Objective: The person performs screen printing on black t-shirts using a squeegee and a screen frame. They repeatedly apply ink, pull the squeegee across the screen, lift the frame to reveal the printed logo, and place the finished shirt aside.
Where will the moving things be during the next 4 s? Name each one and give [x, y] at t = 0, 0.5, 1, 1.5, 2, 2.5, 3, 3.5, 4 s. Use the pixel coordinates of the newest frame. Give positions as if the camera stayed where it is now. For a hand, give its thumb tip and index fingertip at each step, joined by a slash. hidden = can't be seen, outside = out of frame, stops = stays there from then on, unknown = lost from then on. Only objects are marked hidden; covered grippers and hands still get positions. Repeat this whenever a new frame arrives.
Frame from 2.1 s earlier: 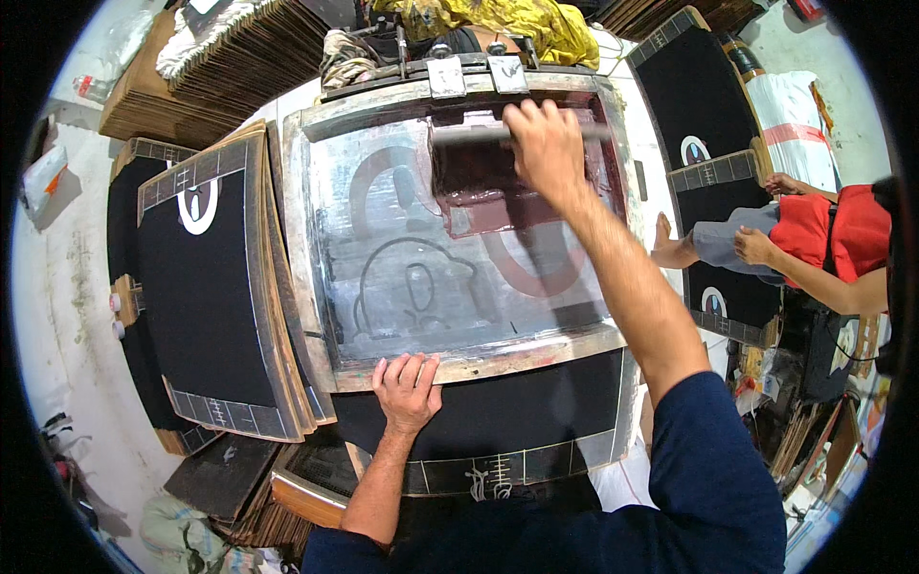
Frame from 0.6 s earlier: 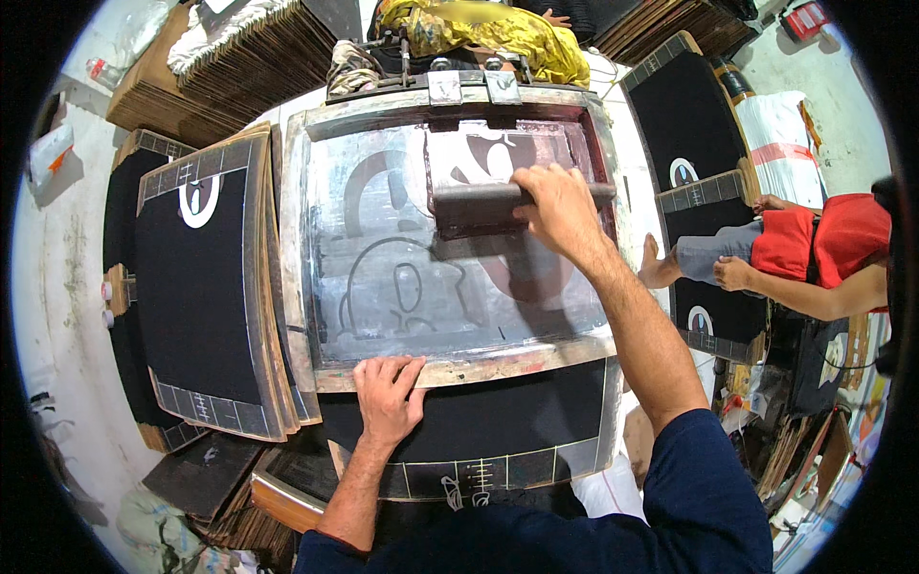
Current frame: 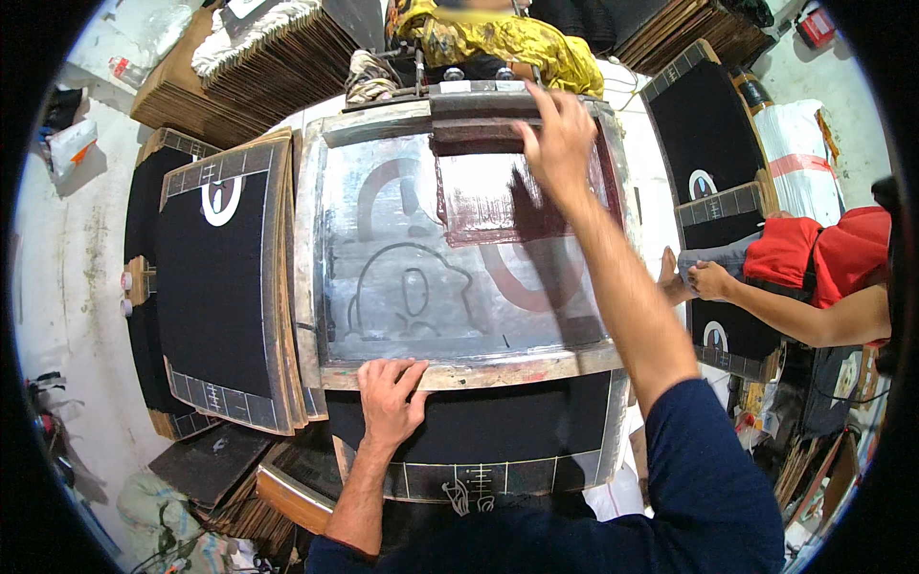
wooden screen printing frame: [465, 241] [370, 235] outside outside outside outside outside outside outside
board with black t-shirt: [223, 287] [223, 287] [223, 287] [223, 300] [274, 316] [389, 326] [466, 320] [473, 315] [476, 310]
left hand: [423, 388]/[423, 364] [392, 368]/[367, 318] [308, 400]/[285, 380] [295, 400]/[291, 370] [441, 392]/[435, 345] [292, 419]/[274, 423] [361, 417]/[331, 406] [365, 412]/[331, 400] [366, 404]/[329, 395]
right hand: [516, 126]/[530, 86] [599, 263]/[623, 224] unknown

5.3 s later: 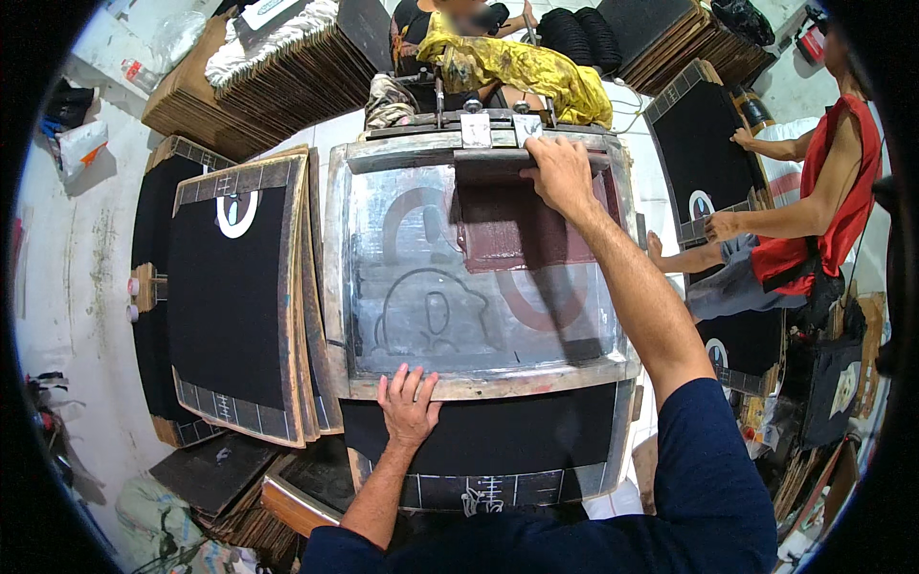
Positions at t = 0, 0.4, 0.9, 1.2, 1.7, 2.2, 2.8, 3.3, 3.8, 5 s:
squeegee: [524, 165] [532, 231] [528, 193] [536, 264] [536, 224] [517, 152] [538, 205] stops
wooden screen printing frame: [481, 261] [480, 266] [478, 269] [482, 263] [480, 270] [479, 266] [492, 277] [464, 55] [497, 9] [476, 20]
board with black t-shirt: [234, 298] [234, 298] [234, 298] [234, 298] [234, 298] [234, 298] [234, 298] [234, 298] [244, 299] [373, 380]
left hand: [438, 398]/[433, 373] [437, 396]/[434, 373] [436, 397]/[432, 375] [434, 396]/[432, 372] [434, 398]/[432, 376] [437, 401]/[431, 378] [435, 411]/[422, 377] [290, 375]/[273, 364] [315, 423]/[299, 402] [502, 484]/[499, 466]
right hand: [525, 169]/[530, 150] [544, 223]/[538, 209] [533, 191]/[536, 176] [546, 259]/[541, 249] [541, 222]/[541, 199] [526, 161]/[520, 131] [537, 372]/[553, 349] outside outside outside

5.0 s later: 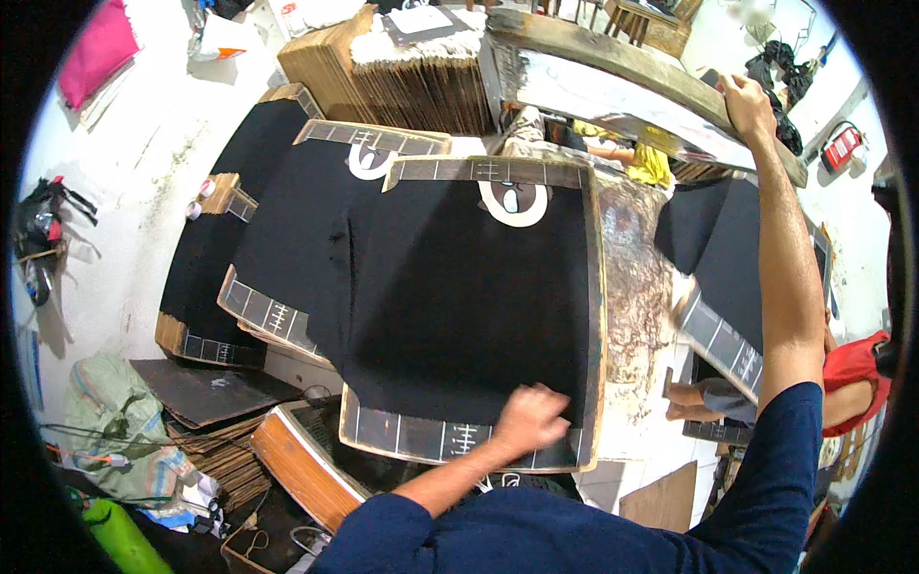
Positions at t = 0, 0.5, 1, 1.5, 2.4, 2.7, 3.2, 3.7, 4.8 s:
squeegee: [659, 166] [659, 166] [659, 166] [659, 166] [659, 166] [626, 184] [626, 201] [620, 190] [618, 227]
wooden screen printing frame: [632, 93] [623, 95] [631, 94] [622, 93] [575, 252] [572, 255] [565, 259] [563, 258] [576, 246]
board with black t-shirt: [474, 309] [502, 302] [559, 316] [557, 310] [555, 384] stops
left hand: [562, 423]/[564, 403] [385, 366]/[368, 372] [455, 372]/[418, 361] [450, 364]/[411, 351] [496, 312]/[489, 321] [535, 347]/[533, 318] [525, 348]/[528, 323] [526, 350]/[531, 322] [543, 336]/[546, 313]
right hand: [721, 75]/[724, 84] [716, 71]/[722, 69] [720, 49]/[725, 57] [718, 37]/[739, 49] [618, 269]/[630, 247] [612, 200]/[619, 176] [618, 214]/[618, 202] [617, 199]/[620, 186] [624, 235]/[624, 219]

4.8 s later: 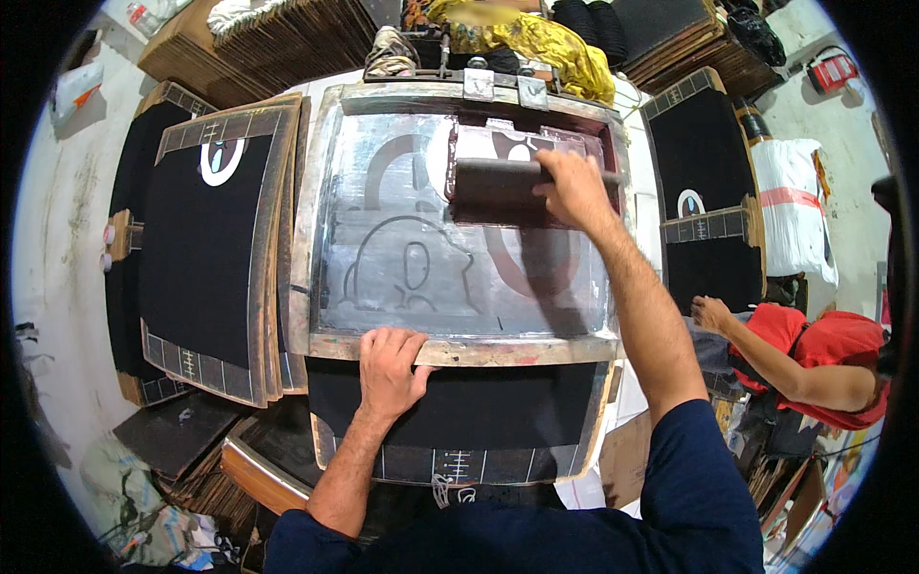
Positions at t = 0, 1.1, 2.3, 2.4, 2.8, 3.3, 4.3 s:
squeegee: [528, 184] [488, 14] hidden hidden hidden hidden hidden
wooden screen printing frame: [462, 225] [459, 75] outside outside outside outside outside
board with black t-shirt: [208, 255] [208, 255] [208, 263] [220, 258] [356, 337] [426, 300] [464, 298]
left hand: [428, 364]/[424, 338] [221, 266]/[188, 247] [291, 331]/[293, 285] [324, 325]/[329, 281] [498, 461]/[505, 437] [315, 384]/[290, 374] [343, 376]/[306, 366]
right hand: [542, 189]/[539, 167] [739, 29]/[728, 45] outside outside outside unknown

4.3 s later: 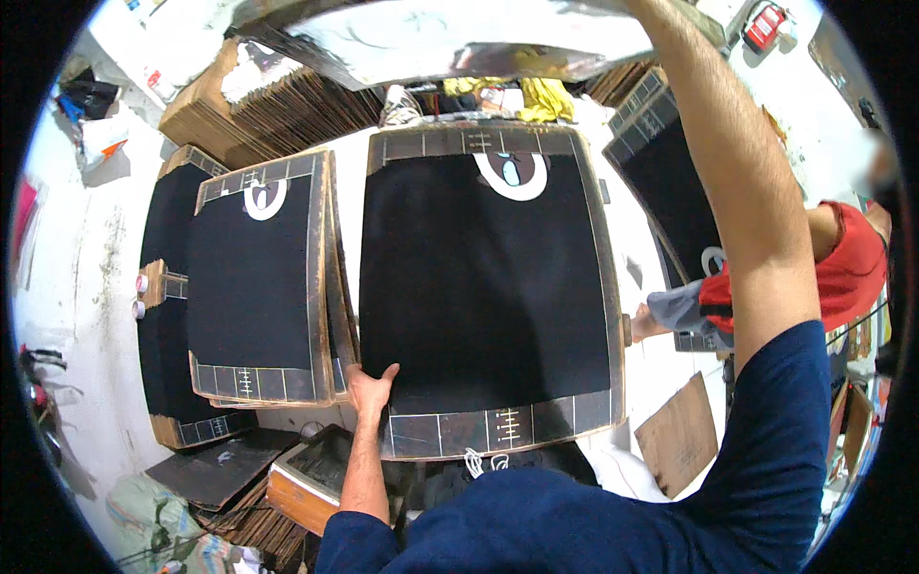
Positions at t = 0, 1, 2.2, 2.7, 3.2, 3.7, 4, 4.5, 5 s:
squeegee: hidden [503, 127] [500, 145] [524, 174] [522, 152] [521, 102] stops
wooden screen printing frame: [474, 36] [477, 224] [477, 230] [482, 224] [481, 221] [482, 219] [488, 193] [470, 56] [479, 27]
board with black t-shirt: [488, 287] [501, 358] stops
left hand: [394, 368]/[358, 367] [462, 340]/[439, 315] [449, 341]/[443, 317] [446, 333]/[441, 307] [447, 333]/[442, 308] [450, 330]/[442, 308] [453, 302]/[439, 266] [349, 371]/[329, 358] [338, 391]/[324, 373]
right hand: outside [508, 147]/[507, 109] [520, 169]/[517, 156] [527, 206]/[520, 191] [518, 183]/[514, 166] [524, 159]/[533, 123] [534, 256]/[548, 221] outside outside

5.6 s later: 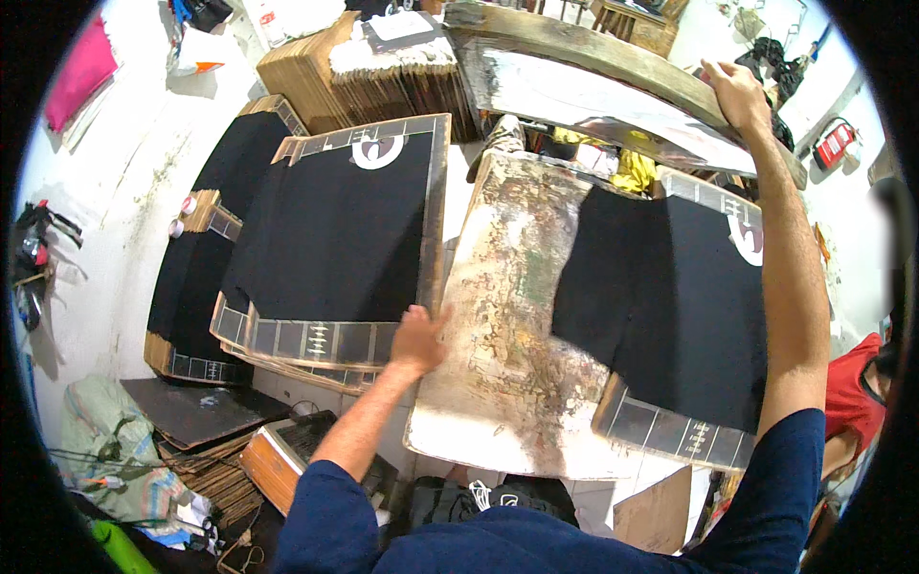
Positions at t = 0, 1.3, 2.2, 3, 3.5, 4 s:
squeegee: [652, 172] [652, 172] [652, 172] [652, 172] [652, 172] [619, 168]
wooden screen printing frame: [610, 93] [618, 102] [607, 91] [621, 201] [554, 263] [548, 268]
board with black t-shirt: [347, 241] [502, 337] [544, 332] [580, 339] stops
left hand: [437, 346]/[449, 305] [381, 395]/[359, 407] [428, 394]/[393, 391] [460, 279]/[484, 255] [500, 356]/[480, 340] [493, 369]/[496, 341]
right hand: [703, 63]/[708, 74] [700, 60]/[702, 66] [697, 25]/[706, 34] [675, 198]/[677, 198] [600, 224]/[621, 187] [592, 200]/[597, 189]

